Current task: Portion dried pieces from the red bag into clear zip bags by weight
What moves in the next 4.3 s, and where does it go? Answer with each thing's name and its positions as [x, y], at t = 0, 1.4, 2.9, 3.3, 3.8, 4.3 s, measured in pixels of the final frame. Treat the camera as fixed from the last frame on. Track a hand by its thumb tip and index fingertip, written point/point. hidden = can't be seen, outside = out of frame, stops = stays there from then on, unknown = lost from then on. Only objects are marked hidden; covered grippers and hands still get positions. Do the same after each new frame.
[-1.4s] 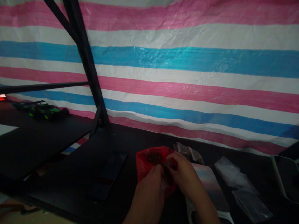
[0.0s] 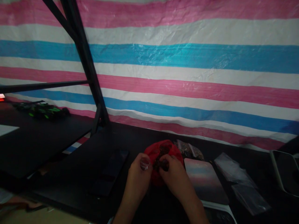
red plastic bag of dried pieces: [161, 157] [161, 157] [161, 157] [161, 157] [161, 157] [150, 162]
small clear zip bag: [145, 165] [144, 162] [147, 161] [144, 161] [131, 160] [134, 164]
small clear plastic scoop cup: [162, 164] [163, 154] [153, 152] [147, 152] [161, 154] [157, 157]
left hand: [151, 163]/[151, 163] [151, 157]/[145, 154] [154, 155]/[149, 153] [151, 157]/[146, 153] [140, 157]/[133, 154] [141, 154]/[134, 153]
right hand: [163, 169]/[158, 164] [165, 157]/[161, 151] [156, 159]/[154, 152] [154, 157]/[149, 150] [164, 155]/[161, 150] [154, 157]/[152, 155]

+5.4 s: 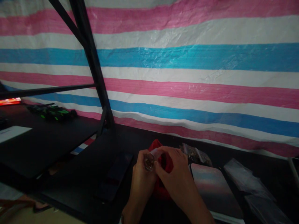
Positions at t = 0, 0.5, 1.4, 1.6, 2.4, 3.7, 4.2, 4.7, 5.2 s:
small clear zip bag: [149, 163] [144, 161] [171, 188] [173, 188] [167, 166] [173, 171] [169, 172] [174, 172] [176, 167]
small clear plastic scoop cup: [156, 154] [164, 157] [175, 160] [176, 159] [175, 160] hidden hidden hidden hidden
left hand: [158, 161]/[152, 156] [153, 155]/[144, 150] [172, 164]/[175, 166] [174, 165]/[176, 166] [177, 167]/[173, 164] [168, 163]/[168, 169] [166, 163]/[166, 167] unknown
right hand: [159, 162]/[155, 153] [166, 160]/[164, 155] [180, 162]/[176, 157] [181, 162]/[177, 158] [177, 166]/[171, 159] [176, 155]/[175, 160] [172, 158]/[171, 164] [175, 157]/[173, 163] [182, 154]/[179, 158]

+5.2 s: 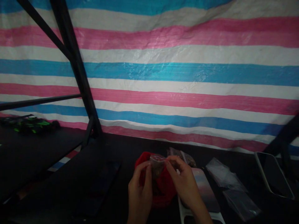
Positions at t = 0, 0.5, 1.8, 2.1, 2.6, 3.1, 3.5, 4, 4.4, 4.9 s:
red plastic bag of dried pieces: [158, 182] [158, 182] [158, 182] [158, 182] [158, 182] [157, 177] [153, 179] [152, 182] [151, 186] [153, 184]
small clear zip bag: [157, 170] [157, 175] [195, 183] [195, 183] [195, 183] [195, 185] [193, 186] [186, 181] [155, 185] [166, 181]
left hand: [151, 165]/[151, 164] [154, 163]/[155, 164] [179, 204]/[179, 190] [177, 201]/[179, 187] [173, 198]/[177, 188] [148, 179]/[146, 168] [136, 173]/[132, 168] [131, 180]/[133, 168] stops
right hand: [164, 158]/[163, 162] [163, 164]/[161, 167] [206, 166]/[201, 165] [208, 167]/[202, 166] [203, 169]/[199, 173] [197, 172]/[195, 173] [198, 171]/[196, 175] [188, 165]/[186, 171] [165, 165]/[161, 169] [177, 167]/[174, 173]

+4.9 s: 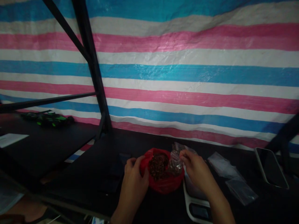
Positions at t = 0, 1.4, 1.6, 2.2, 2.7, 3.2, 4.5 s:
red plastic bag of dried pieces: [161, 171] [157, 167] stops
small clear zip bag: [175, 163] [172, 182] [172, 183] [169, 181] [167, 169] [171, 169] [204, 173]
left hand: [144, 166]/[145, 157] [166, 177]/[178, 185] [165, 178]/[179, 188] [166, 169]/[178, 190] [164, 171]/[163, 165] [165, 168]/[167, 161] [176, 201]/[185, 202]
right hand: [183, 156]/[180, 161] [168, 161]/[167, 159] [168, 161]/[166, 159] [166, 163]/[164, 160] [173, 158]/[175, 153] [180, 158]/[181, 153] [233, 159]/[228, 156]

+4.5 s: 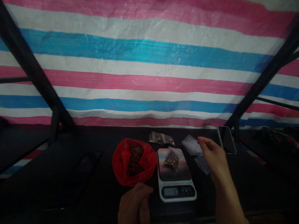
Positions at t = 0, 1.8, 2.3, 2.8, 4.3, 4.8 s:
small clear zip bag: [172, 159] [151, 164] [144, 171] [140, 171] [133, 162] [169, 164]
left hand: [142, 195]/[152, 193] [147, 163]/[149, 159] [141, 161]/[147, 167] [137, 163]/[146, 167] unknown
right hand: [199, 140]/[196, 138] [150, 145]/[148, 147] [140, 155]/[139, 151] [136, 156]/[135, 150] [136, 152]/[141, 142] [173, 150]/[174, 146]

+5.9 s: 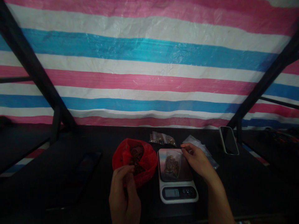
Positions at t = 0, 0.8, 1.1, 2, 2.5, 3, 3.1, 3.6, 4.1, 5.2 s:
small clear zip bag: [172, 166] [150, 176] [128, 173] [129, 171] [131, 171] [129, 169] [127, 169] [142, 159] [165, 157] [177, 162]
small clear plastic scoop cup: [138, 152] [138, 152] [138, 151] [133, 155] [132, 160] [138, 152] [136, 154] [136, 150] stops
left hand: [128, 174]/[133, 169] [159, 181]/[143, 159] [138, 164]/[130, 159] [135, 161]/[133, 159] [139, 162]/[133, 156] [136, 161]/[129, 158] [135, 163]/[127, 158] [140, 168]/[126, 157] [150, 171]/[152, 162] [176, 168]/[177, 165]
right hand: [182, 148]/[179, 147] [150, 165]/[150, 161] [137, 148]/[136, 147] [129, 161]/[129, 153] [132, 169]/[124, 159] [137, 151]/[139, 147] [138, 151]/[137, 148] [148, 149]/[147, 153] [166, 143]/[168, 150] [176, 145]/[177, 149]

